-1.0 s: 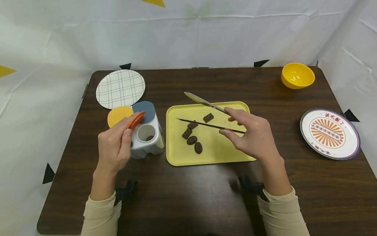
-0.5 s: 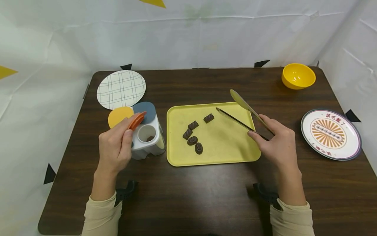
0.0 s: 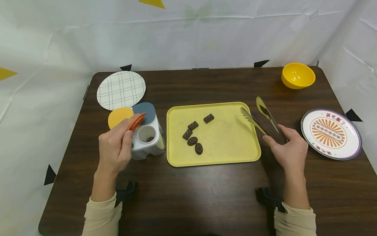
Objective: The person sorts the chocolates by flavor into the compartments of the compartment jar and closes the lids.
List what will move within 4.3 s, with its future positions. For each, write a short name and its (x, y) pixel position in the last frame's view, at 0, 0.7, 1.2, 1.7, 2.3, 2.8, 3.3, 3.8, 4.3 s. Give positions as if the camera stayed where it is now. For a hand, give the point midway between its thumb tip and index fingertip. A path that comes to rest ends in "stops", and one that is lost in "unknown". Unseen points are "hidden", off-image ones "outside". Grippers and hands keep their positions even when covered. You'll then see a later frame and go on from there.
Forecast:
metal tongs: (272, 130) (284, 136) stops
left hand: (140, 124) (141, 124) (142, 127) (147, 131) stops
right hand: (269, 129) (282, 134) (282, 134) (281, 133) (284, 128) (246, 128) (197, 141) (166, 144) (157, 141)

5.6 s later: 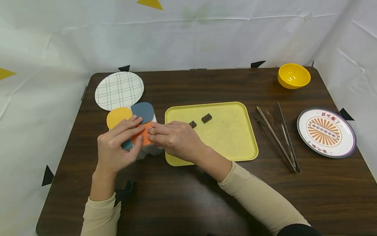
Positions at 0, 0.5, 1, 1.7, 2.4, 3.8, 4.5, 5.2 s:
left hand: (146, 131) (143, 134) (135, 144) (150, 143) (149, 143) (143, 131) stops
right hand: (154, 136) (156, 135) (158, 132) (151, 145) (153, 147) (152, 128) (155, 128) (172, 133)

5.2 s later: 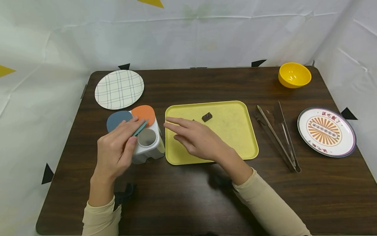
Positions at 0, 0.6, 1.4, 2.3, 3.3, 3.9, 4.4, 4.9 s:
metal tongs: (282, 135) (282, 135) (282, 135) (280, 131) (279, 132) (251, 132) (228, 148) (226, 146)
right hand: (172, 131) (220, 126) (275, 120) (274, 123) (275, 124) (243, 128) (220, 146) (216, 145)

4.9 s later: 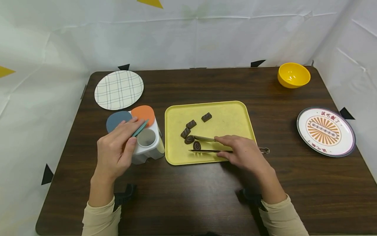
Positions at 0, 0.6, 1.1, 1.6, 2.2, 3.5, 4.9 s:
metal tongs: (225, 146) (225, 144) (223, 137) (203, 132) (184, 133) (198, 136) (215, 142)
oval chocolate: (197, 146) (197, 145) (195, 135) (170, 131) (151, 135) hidden hidden
right hand: (216, 145) (217, 144) (217, 138) (198, 133) (181, 134) (193, 138) (208, 142)

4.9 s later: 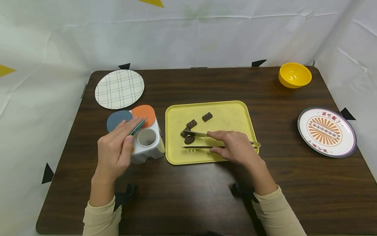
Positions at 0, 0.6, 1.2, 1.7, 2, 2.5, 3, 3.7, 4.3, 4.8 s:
metal tongs: (216, 142) (217, 140) (217, 136) (211, 132) (201, 132) (186, 134) (184, 135) (200, 133) (238, 127) (270, 133)
oval chocolate: (190, 140) (189, 141) (188, 137) (177, 131) (163, 132) (149, 138) hidden hidden hidden hidden
right hand: (209, 141) (209, 140) (209, 136) (206, 133) (196, 133) (181, 135) (179, 135) (195, 133) (232, 126) (264, 127)

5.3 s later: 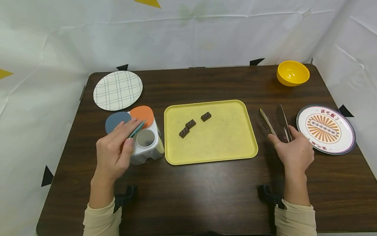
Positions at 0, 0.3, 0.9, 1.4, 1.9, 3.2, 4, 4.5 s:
left hand: (140, 129) (141, 130) (141, 131) (141, 131) (143, 134) (145, 136) unknown
right hand: (277, 129) (278, 130) (277, 130) (280, 127) (251, 122) (153, 144) stops

